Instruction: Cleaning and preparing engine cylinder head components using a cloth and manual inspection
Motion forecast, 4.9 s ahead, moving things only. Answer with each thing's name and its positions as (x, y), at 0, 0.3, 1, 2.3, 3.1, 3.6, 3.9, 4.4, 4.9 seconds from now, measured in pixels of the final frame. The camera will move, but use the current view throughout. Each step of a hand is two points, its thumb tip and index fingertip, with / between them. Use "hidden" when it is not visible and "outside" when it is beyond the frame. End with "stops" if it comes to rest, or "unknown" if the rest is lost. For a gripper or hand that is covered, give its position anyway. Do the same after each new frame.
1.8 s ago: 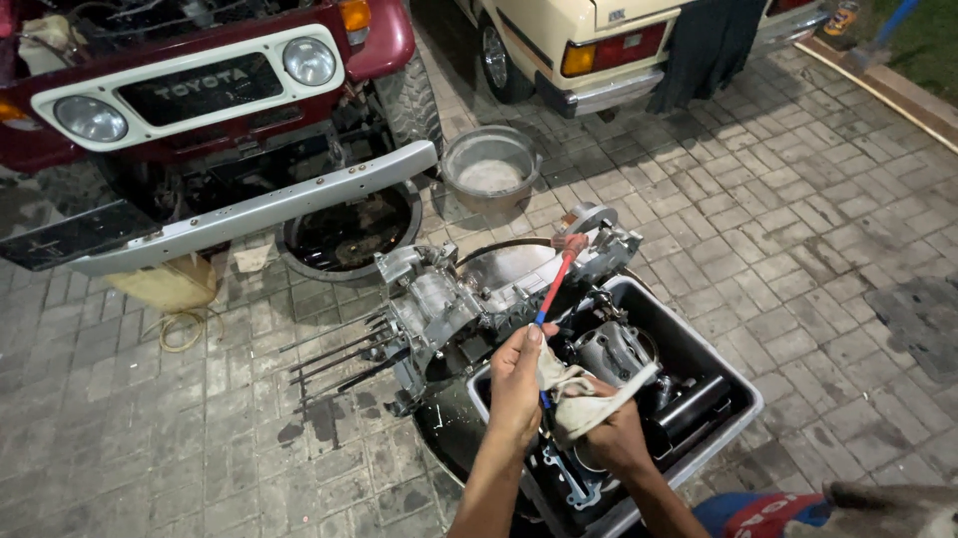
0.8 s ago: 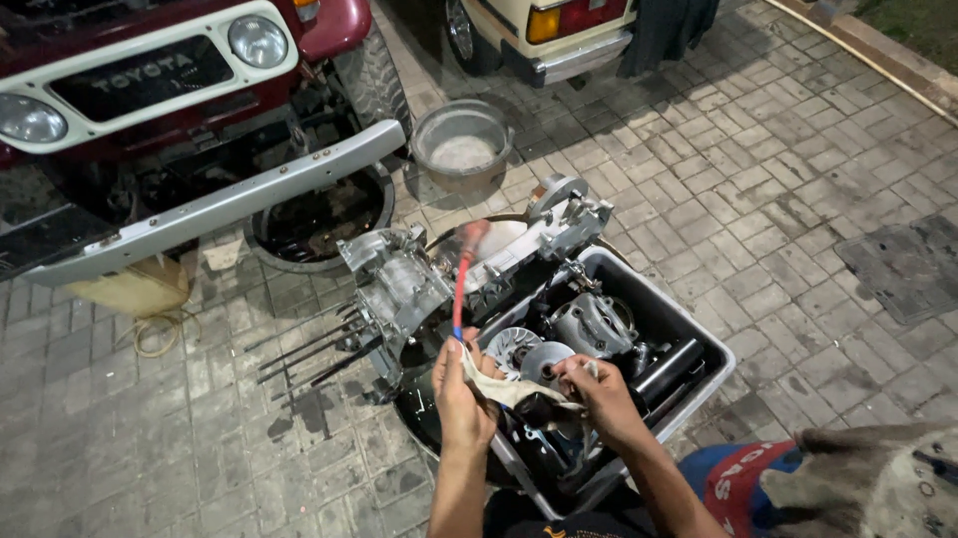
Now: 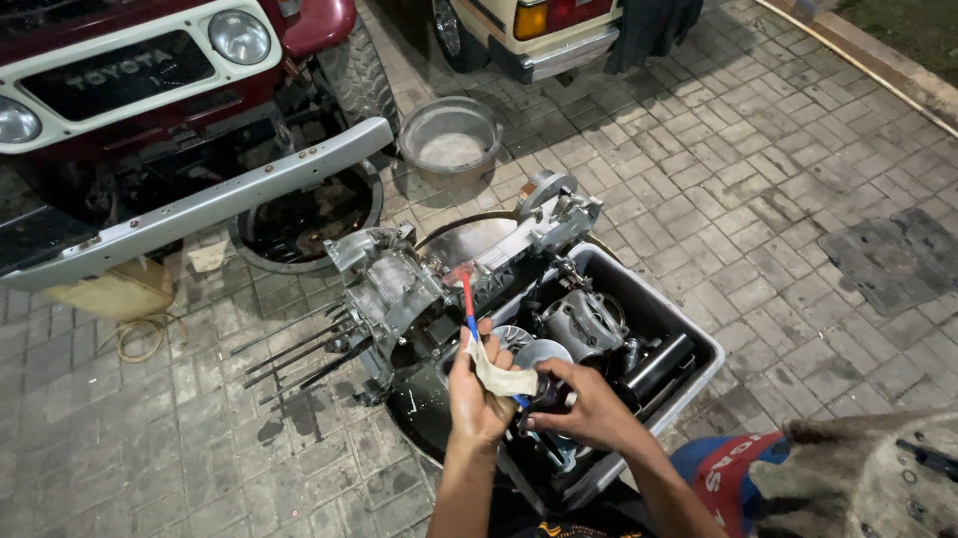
beige cleaning rag: (501, 375) (506, 361) (522, 343) (533, 361) (537, 368) (520, 353) (488, 328) (506, 327) (540, 359)
black ignition coil with blue and red cable: (500, 377) (503, 374) (540, 355) (521, 388) (529, 395) (530, 392) (513, 390) (511, 401) (538, 389)
left hand: (465, 331)/(486, 329) (463, 317)/(493, 304) (508, 351)/(507, 312) (534, 371)/(536, 352) (515, 366)/(526, 360) (496, 330)/(511, 334) (461, 306)/(480, 310) (465, 301)/(498, 305) (507, 342)/(530, 342)
right hand: (525, 425)/(529, 380) (521, 406)/(551, 377) (540, 382)/(541, 359) (534, 434)/(554, 421) (543, 436)/(569, 428) (557, 433)/(545, 400) (561, 444)/(553, 422) (566, 435)/(542, 408) (547, 410)/(558, 401)

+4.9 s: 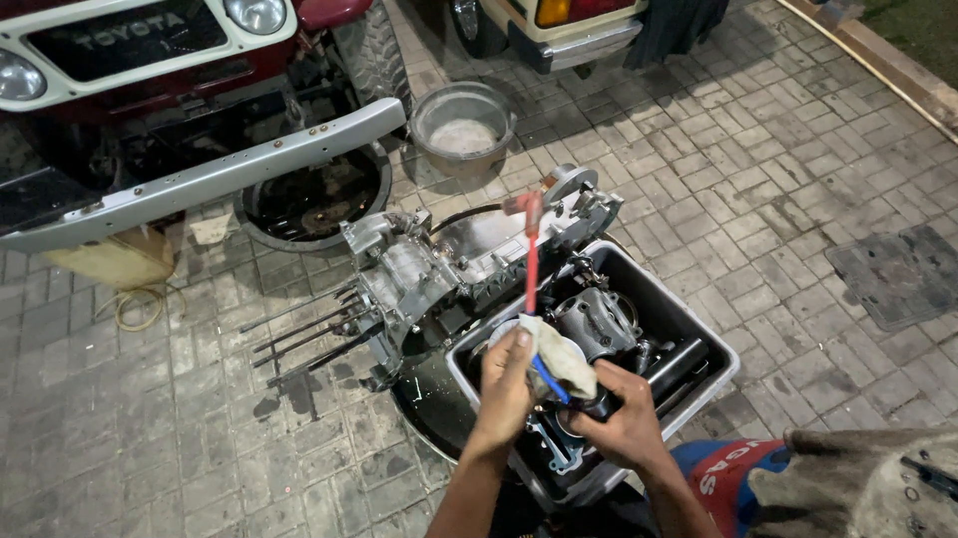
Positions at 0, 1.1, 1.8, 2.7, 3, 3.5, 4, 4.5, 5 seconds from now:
beige cleaning rag: (557, 356) (538, 374) (541, 366) (565, 347) (544, 355) (564, 403) (514, 387) (401, 478) (477, 441)
black ignition coil with blue and red cable: (554, 386) (600, 349) (606, 348) (607, 346) (609, 351) (609, 357) (631, 309) (584, 296) (572, 348)
left hand: (525, 337)/(547, 338) (543, 400)/(552, 373) (547, 383)/(555, 379) (585, 411)/(578, 360) (536, 385)/(549, 352) (560, 399)/(541, 366) (495, 412)/(491, 401) (370, 490)/(370, 495) (456, 445)/(458, 459)
right hand: (563, 408)/(574, 399) (591, 377)/(585, 368) (595, 377)/(591, 362) (600, 356)/(596, 340) (603, 360)/(594, 345) (602, 364)/(587, 354) (616, 310)/(611, 301) (542, 311)/(544, 319) (556, 376)/(549, 349)

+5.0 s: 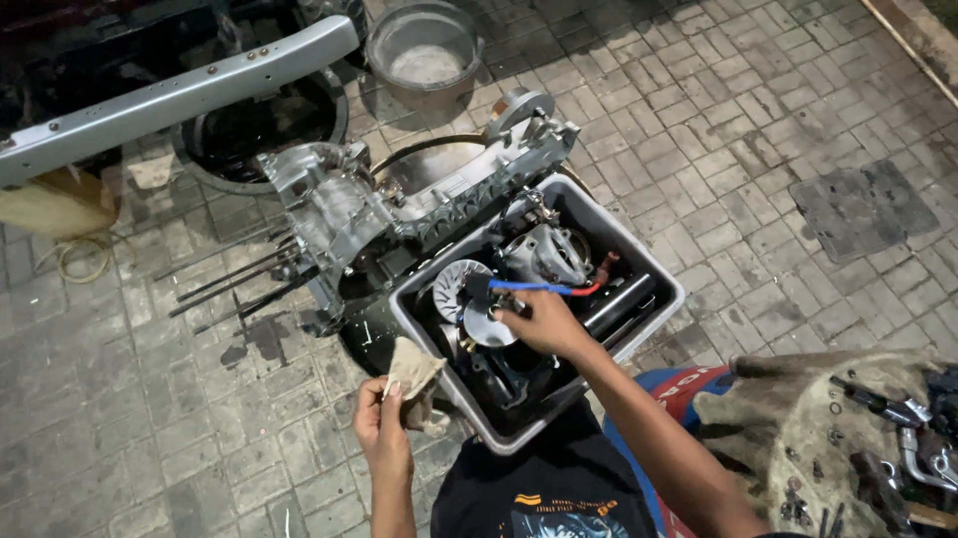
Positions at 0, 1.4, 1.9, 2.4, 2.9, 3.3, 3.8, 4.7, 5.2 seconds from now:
beige cleaning rag: (415, 381) (500, 355) (500, 327) (489, 343) (498, 368) (529, 387) (510, 389) (374, 450) (390, 236)
left hand: (393, 385)/(396, 399) (498, 374)/(480, 369) (496, 338)/(483, 334) (484, 354)/(473, 354) (489, 381)/(476, 382) (502, 390)/(505, 392) (486, 418)/(478, 419) (347, 440)/(338, 441) (187, 292)/(166, 271)
right hand: (495, 315)/(491, 288) (567, 199)/(590, 209) (571, 204)/(568, 202) (583, 257)/(566, 243) (568, 248)/(566, 261) (573, 330)/(545, 295) (518, 341)/(506, 343) (371, 451)/(376, 411) (394, 261)/(389, 254)

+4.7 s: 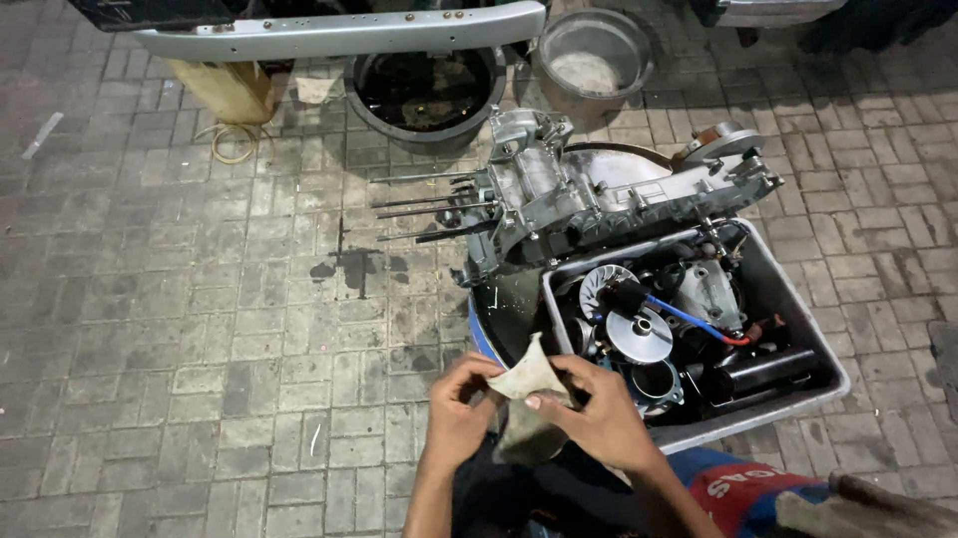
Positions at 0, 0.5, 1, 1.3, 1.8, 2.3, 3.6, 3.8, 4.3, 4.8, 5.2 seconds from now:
beige cleaning rag: (530, 400) (620, 211) (523, 168) (517, 181) (525, 177) (518, 160) (518, 172) (529, 178) (552, 175) (586, 165) (587, 165)
left hand: (506, 382)/(504, 379) (423, 196)/(411, 172) (430, 229)/(440, 162) (428, 228)/(442, 163) (423, 226)/(442, 164) (426, 228)/(439, 163) (438, 217)/(436, 168) (443, 195)/(454, 152) (523, 151)/(534, 129) (520, 144)/(525, 130) (522, 146)/(528, 134)
right hand: (530, 400)/(534, 367) (616, 236)/(611, 228) (454, 207)/(481, 160) (459, 218)/(495, 183) (434, 189)/(494, 172) (432, 167)/(484, 150) (450, 198)/(484, 175) (463, 189)/(490, 165) (575, 211)/(581, 199) (531, 197)/(567, 172) (549, 207)/(569, 165)

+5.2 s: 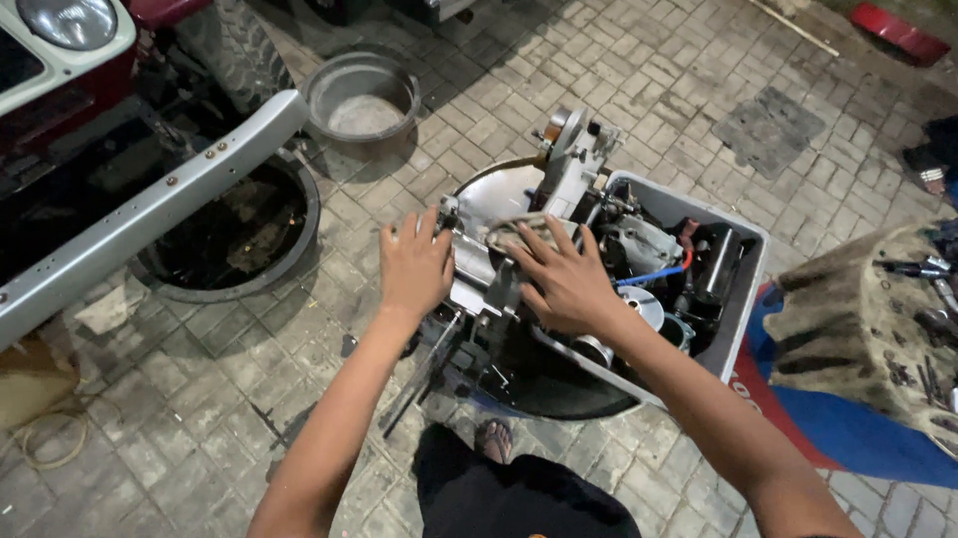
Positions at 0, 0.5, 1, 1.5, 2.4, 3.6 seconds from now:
beige cleaning rag: (524, 235) (537, 232) (636, 225) (567, 226) (569, 238) (481, 241)
left hand: (452, 254)/(447, 240) (454, 256)/(449, 240) (453, 257)/(447, 242) (452, 254)/(447, 240) (451, 254)/(447, 241) (429, 261)/(445, 207)
right hand: (522, 289)/(508, 243) (531, 289)/(510, 250) (687, 221)/(683, 216) (551, 278)/(549, 238) (564, 263)/(562, 246) (492, 246)/(485, 244)

